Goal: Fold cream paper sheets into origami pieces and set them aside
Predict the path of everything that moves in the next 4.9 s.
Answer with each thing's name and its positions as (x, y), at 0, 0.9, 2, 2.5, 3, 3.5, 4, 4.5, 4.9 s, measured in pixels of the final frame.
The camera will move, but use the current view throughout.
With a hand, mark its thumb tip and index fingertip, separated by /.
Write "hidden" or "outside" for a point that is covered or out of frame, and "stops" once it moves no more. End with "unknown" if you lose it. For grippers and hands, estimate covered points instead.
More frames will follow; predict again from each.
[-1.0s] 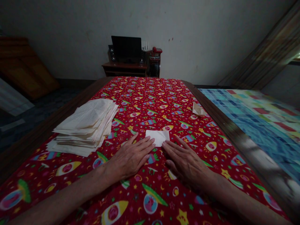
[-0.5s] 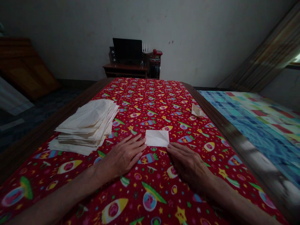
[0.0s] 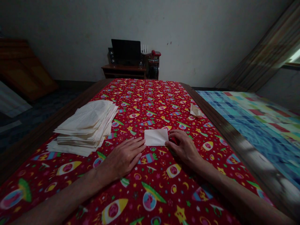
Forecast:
small folded cream paper sheet: (156, 137) (153, 147) (149, 145) stops
left hand: (139, 154)/(147, 146) (145, 157)/(149, 155) (144, 155)/(140, 161) (144, 156)/(139, 160) (145, 158)/(152, 152) (145, 161)/(152, 152) (150, 172)/(158, 157) (145, 171)/(155, 159) (141, 172)/(152, 161)
right hand: (167, 142)/(168, 140) (165, 163)/(163, 162) (163, 157)/(159, 157) (163, 159)/(157, 158) (163, 159)/(157, 158) (164, 159)/(158, 159) (165, 161)/(158, 159) (167, 164)/(159, 159) (164, 166)/(158, 162)

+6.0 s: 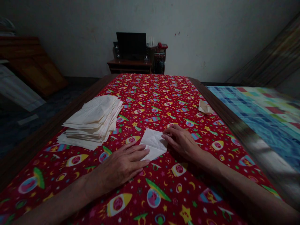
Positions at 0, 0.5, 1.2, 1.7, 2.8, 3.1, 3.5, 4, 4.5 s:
small folded cream paper sheet: (153, 144) (162, 142) (167, 150) (164, 149) (161, 146) stops
left hand: (140, 166)/(150, 164) (142, 153)/(151, 153) (150, 161)/(160, 156) (152, 162)/(161, 157) (149, 162)/(162, 156) (149, 164)/(163, 160) (151, 167)/(163, 164) stops
right hand: (165, 135)/(165, 135) (175, 141)/(173, 136) (186, 167)/(176, 158) (178, 169)/(169, 166) (166, 148)/(171, 153) stops

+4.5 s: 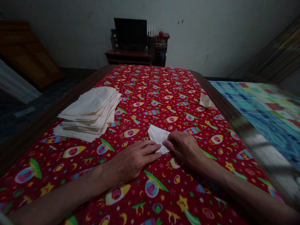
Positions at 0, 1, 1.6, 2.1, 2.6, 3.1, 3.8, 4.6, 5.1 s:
left hand: (149, 160)/(162, 155) (150, 162)/(163, 155) (149, 161)/(162, 157) (145, 156)/(160, 154) (149, 161)/(159, 159) (149, 152)/(164, 149) (158, 137)/(163, 124) (155, 136)/(158, 129) (154, 136)/(159, 127)
right hand: (166, 141)/(171, 146) (176, 166)/(170, 149) (172, 167)/(163, 153) (172, 165)/(163, 153) (177, 163)/(168, 153) (173, 161)/(165, 151) (175, 148)/(174, 141) (176, 146)/(178, 140) (175, 146)/(176, 143)

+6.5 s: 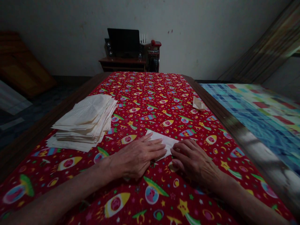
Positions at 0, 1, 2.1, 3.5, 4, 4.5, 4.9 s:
small folded cream paper sheet: (165, 144) (161, 145) (162, 145) (160, 141) (159, 137) (159, 137) (163, 138)
left hand: (154, 159)/(168, 153) (143, 153)/(150, 144) (152, 142)/(147, 136) (149, 146)/(154, 145) (148, 139)/(144, 143) (148, 139)/(143, 140) (151, 144)/(162, 140)
right hand: (173, 160)/(171, 158) (176, 150)/(179, 154) (173, 150)/(178, 145) (176, 152)/(170, 150) (173, 141)/(174, 144) (172, 140)/(177, 145) (172, 141)/(174, 143)

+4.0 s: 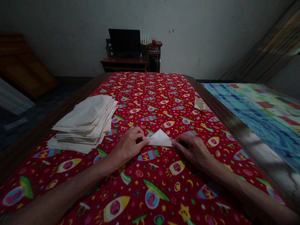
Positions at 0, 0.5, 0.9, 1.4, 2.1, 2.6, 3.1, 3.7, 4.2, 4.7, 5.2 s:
left hand: (148, 140)/(144, 144) (148, 140)/(143, 142) (151, 146)/(162, 142) (151, 152)/(167, 143) (138, 153)/(154, 143) (136, 152)/(148, 142) (156, 157)/(167, 146) (149, 155)/(157, 146) (141, 143)/(151, 136) (140, 142)/(151, 135) (140, 139)/(149, 131)
right hand: (174, 143)/(175, 146) (173, 142)/(178, 147) (173, 142)/(175, 145) (172, 146)/(167, 142) (179, 154)/(171, 150) (180, 155)/(174, 152) (178, 154)/(173, 150) (171, 156)/(165, 151) (165, 145)/(165, 147) (167, 147)/(166, 148) (168, 146)/(166, 146)

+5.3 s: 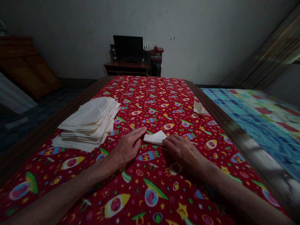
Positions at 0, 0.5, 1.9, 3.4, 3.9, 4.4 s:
small folded cream paper sheet: (157, 138) (151, 134) (155, 144) (160, 144) stops
left hand: (141, 139)/(148, 129) (157, 140)/(153, 143) (155, 143)/(161, 131) (151, 143)/(159, 132) (154, 151)/(158, 148) (153, 155)/(160, 155)
right hand: (167, 148)/(165, 148) (164, 145)/(160, 146) (164, 148)/(161, 143) (168, 141)/(165, 140) (170, 152)/(163, 147) (170, 152)/(163, 148)

